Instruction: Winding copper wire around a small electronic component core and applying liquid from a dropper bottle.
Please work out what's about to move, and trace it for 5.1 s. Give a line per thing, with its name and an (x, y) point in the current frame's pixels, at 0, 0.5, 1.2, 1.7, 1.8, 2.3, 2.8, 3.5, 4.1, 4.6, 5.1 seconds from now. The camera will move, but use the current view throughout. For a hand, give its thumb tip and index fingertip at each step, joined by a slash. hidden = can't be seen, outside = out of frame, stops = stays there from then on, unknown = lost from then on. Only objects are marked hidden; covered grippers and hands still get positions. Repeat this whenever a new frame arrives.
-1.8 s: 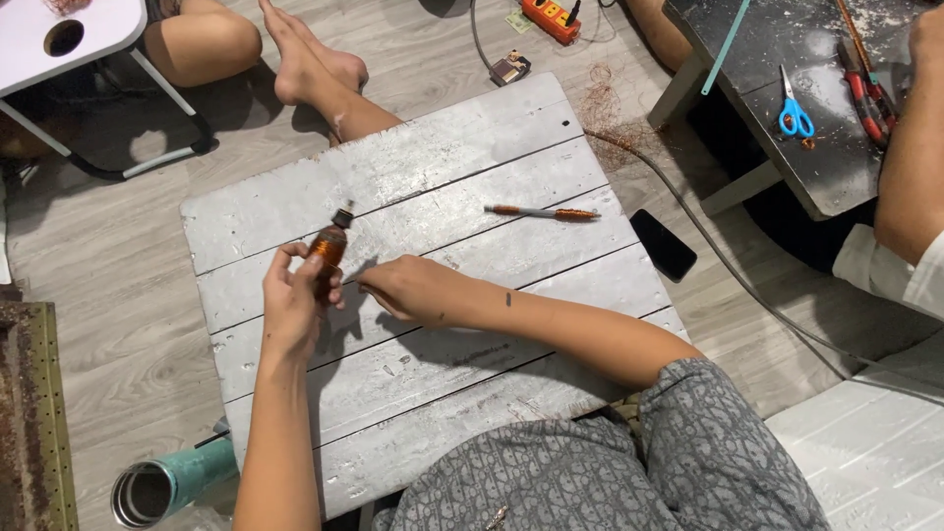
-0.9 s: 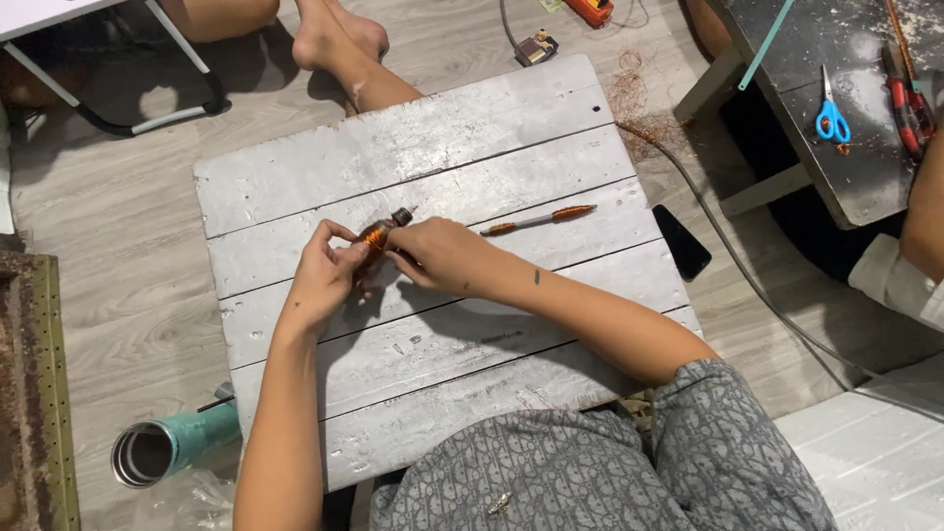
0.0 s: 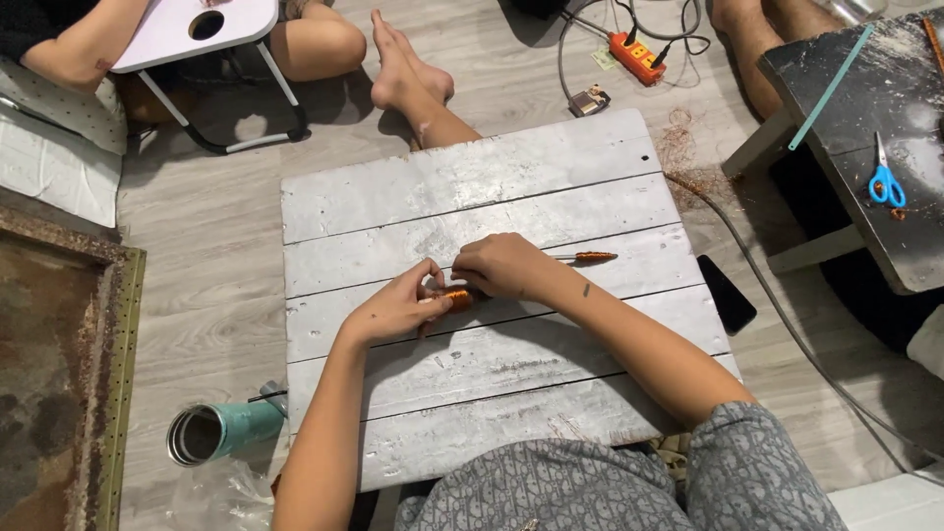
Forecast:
copper-wound motor armature: (456, 299) (445, 258) (379, 218) (277, 208) (262, 209) (194, 230) (203, 237) (347, 208) (425, 256) (450, 277) (392, 233)
orange and grey pen: (562, 258) (554, 265) (538, 261) (544, 247) (532, 243) (593, 207) (620, 195) (624, 225) stops
left hand: (450, 303)/(442, 287) (453, 274)/(448, 251) (379, 221)/(385, 225) (267, 210)/(282, 226) (247, 212)/(265, 228) (181, 237)/(200, 230) (193, 240)/(208, 237) (347, 214)/(352, 217) (407, 255)/(436, 248) (442, 278)/(432, 267) (382, 237)/(380, 228)
right hand: (463, 275)/(464, 274) (453, 267)/(463, 265) (459, 262)/(453, 253) (500, 248)/(489, 232) (510, 246)/(501, 229) (571, 199)/(570, 187) (603, 188)/(609, 182) (475, 237)/(463, 207) (450, 274)/(459, 297) (467, 259)/(471, 263) (452, 282)/(451, 283)

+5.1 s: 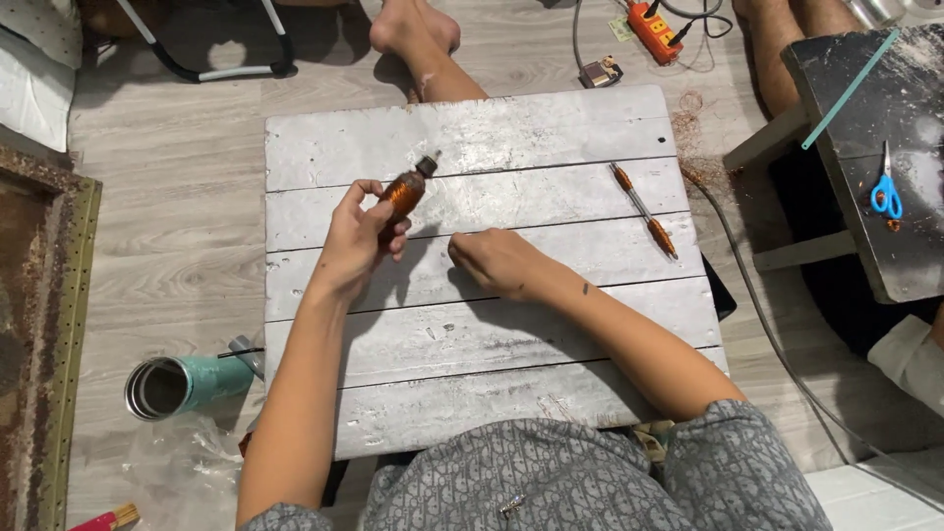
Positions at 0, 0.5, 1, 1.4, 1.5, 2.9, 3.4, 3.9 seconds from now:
copper-wound motor armature: (403, 195) (459, 276) (434, 226) (464, 280) (457, 262) (462, 235) (447, 246) (404, 228)
orange and grey pen: (645, 211) (645, 211) (635, 222) (620, 227) (607, 236) (550, 245) (545, 229) (561, 230)
left hand: (392, 198)/(389, 188) (446, 274)/(441, 260) (420, 227)/(419, 216) (452, 279)/(448, 264) (452, 261)/(444, 250) (452, 241)/(440, 211) (426, 252)/(433, 212) (381, 233)/(397, 197)
right hand: (462, 254)/(459, 255) (480, 228)/(482, 235) (470, 271)/(465, 273) (478, 225)/(475, 234) (472, 242)/(472, 247) (477, 260)/(481, 266) (478, 244)/(481, 245) (485, 236)/(482, 234)

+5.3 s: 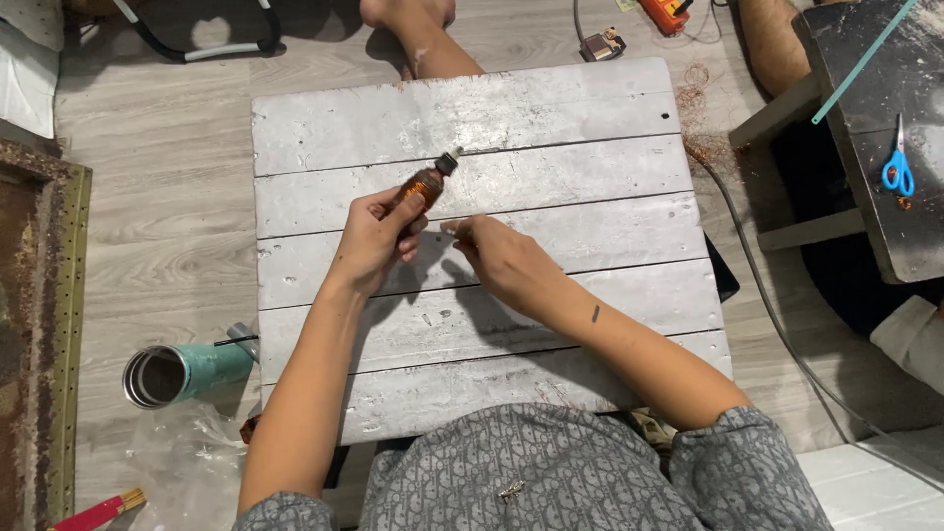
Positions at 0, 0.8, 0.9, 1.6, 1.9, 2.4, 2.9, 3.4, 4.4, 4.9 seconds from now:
copper-wound motor armature: (419, 193) (341, 159) (347, 163) (348, 161) (331, 156) (218, 149) (182, 159) (195, 159) (412, 162) (422, 196)
orange and grey pen: (454, 227) (499, 218) (503, 221) (545, 214) (534, 179) (594, 170) (634, 139) (650, 157) (623, 191) (623, 191)
left hand: (425, 194)/(429, 204) (336, 158)/(346, 182) (343, 159)/(352, 184) (349, 159)/(358, 180) (323, 155)/(338, 175) (194, 147)/(227, 163) (165, 165)/(188, 157) (176, 153)/(200, 174) (415, 165)/(418, 181) (409, 196)/(411, 168)
right hand: (456, 241)/(460, 228) (490, 222)/(489, 208) (494, 222)/(488, 206) (507, 214)/(509, 206) (527, 181)/(531, 176) (573, 173)/(569, 162) (623, 131)/(624, 129) (612, 134)/(627, 137) (440, 233)/(439, 219) (465, 236)/(472, 269)

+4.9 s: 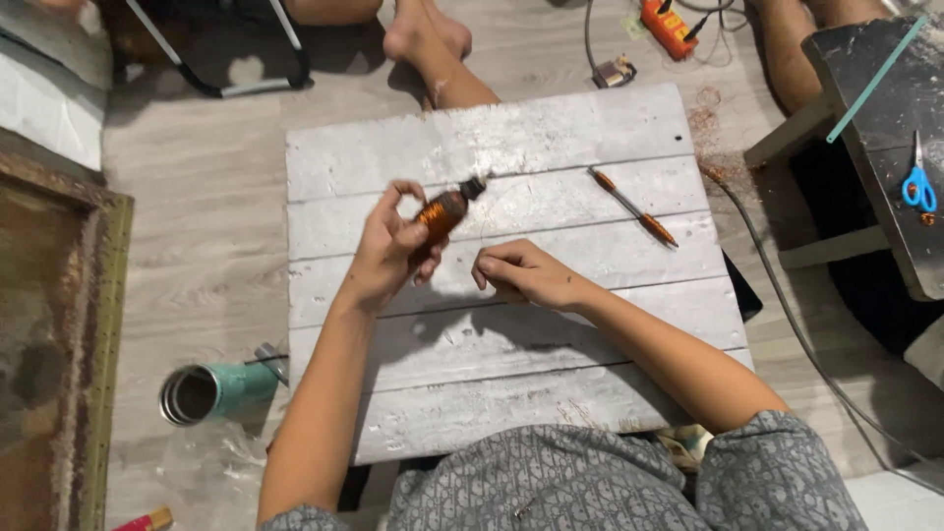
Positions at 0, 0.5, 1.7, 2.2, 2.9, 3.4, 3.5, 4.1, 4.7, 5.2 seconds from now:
copper-wound motor armature: (440, 218) (472, 263) (474, 274) (438, 209) (475, 284) (441, 214) (438, 217) (471, 287) (462, 239) (456, 212)
orange and grey pen: (633, 207) (633, 207) (633, 207) (616, 223) (612, 235) (556, 255) (547, 256) (557, 227) (555, 228) (537, 227)
left hand: (428, 219)/(429, 193) (472, 272)/(459, 254) (472, 284)/(463, 265) (435, 218)/(422, 206) (470, 292)/(463, 275) (432, 222)/(425, 210) (428, 222)/(424, 210) (462, 290)/(458, 279) (474, 254)/(457, 229) (467, 220)/(457, 209)
right hand: (480, 256)/(486, 287) (489, 245)/(498, 248) (493, 250)/(497, 256) (463, 254)/(472, 270) (491, 248)/(495, 257) (461, 256)/(470, 277) (464, 255)/(471, 277) (487, 251)/(480, 253) (479, 256)/(487, 255) (477, 245)/(468, 239)

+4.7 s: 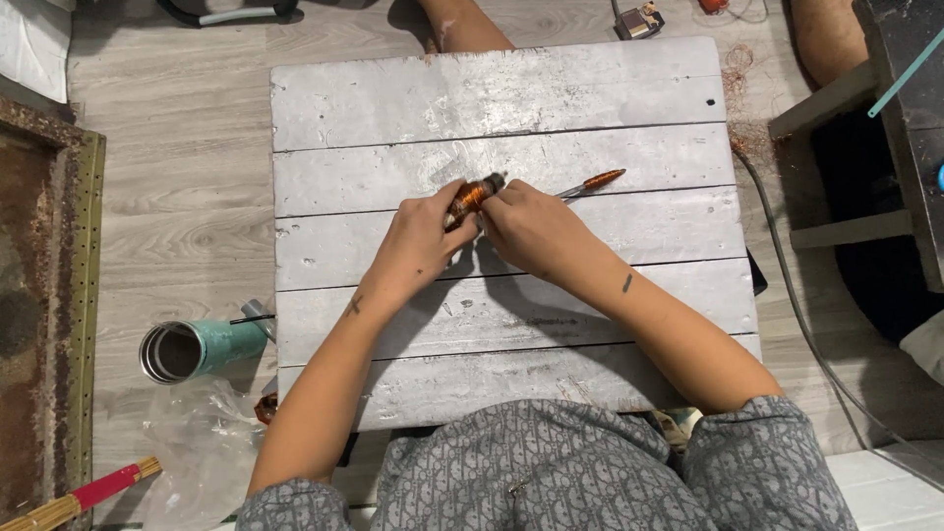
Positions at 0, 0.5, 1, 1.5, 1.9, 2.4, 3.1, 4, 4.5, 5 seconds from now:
copper-wound motor armature: (469, 199) (462, 169) (422, 145) (320, 115) (257, 111) (172, 123) (166, 126) (373, 144) (413, 189) (428, 174)
orange and grey pen: (574, 190) (555, 188) (517, 183) (531, 182) (589, 168) (654, 175) (679, 129) (651, 160) stops
left hand: (482, 216)/(463, 188) (475, 178)/(463, 165) (430, 150)/(435, 170) (317, 113)/(331, 138) (248, 110)/(268, 134) (161, 128)/(181, 126) (151, 127)/(172, 123) (380, 157)/(387, 143) (395, 203)/(397, 157) (419, 180)/(407, 169)
right hand: (487, 218)/(495, 218) (485, 206)/(475, 199) (499, 188)/(479, 158) (523, 187)/(512, 173) (590, 173)/(576, 162) (640, 185)/(636, 178) (677, 108)/(660, 116) (421, 206)/(407, 176) (458, 198)/(451, 217) (461, 205)/(454, 206)

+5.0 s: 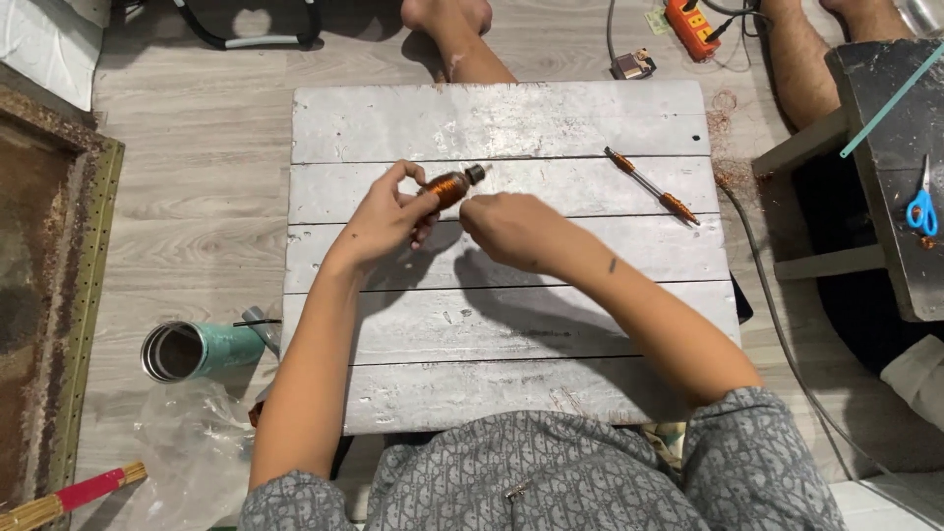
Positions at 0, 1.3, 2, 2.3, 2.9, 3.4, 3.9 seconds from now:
copper-wound motor armature: (445, 190) (473, 252) (477, 255) (480, 258) (467, 188) (410, 148) (295, 126)
orange and grey pen: (651, 186) (631, 207) (587, 226) (600, 220) (589, 229) (579, 215) (579, 205)
left hand: (437, 196)/(426, 185) (461, 250)/(458, 241) (468, 253)/(470, 239) (475, 259)/(465, 250) (468, 193)/(472, 193) (417, 149)/(417, 170) (288, 122)/(297, 148)
right hand: (475, 221)/(468, 222) (486, 203)/(492, 213) (507, 212)/(502, 217) (503, 208)/(493, 212) (491, 214)/(483, 211) (503, 203)/(500, 205) (521, 200)/(514, 193)

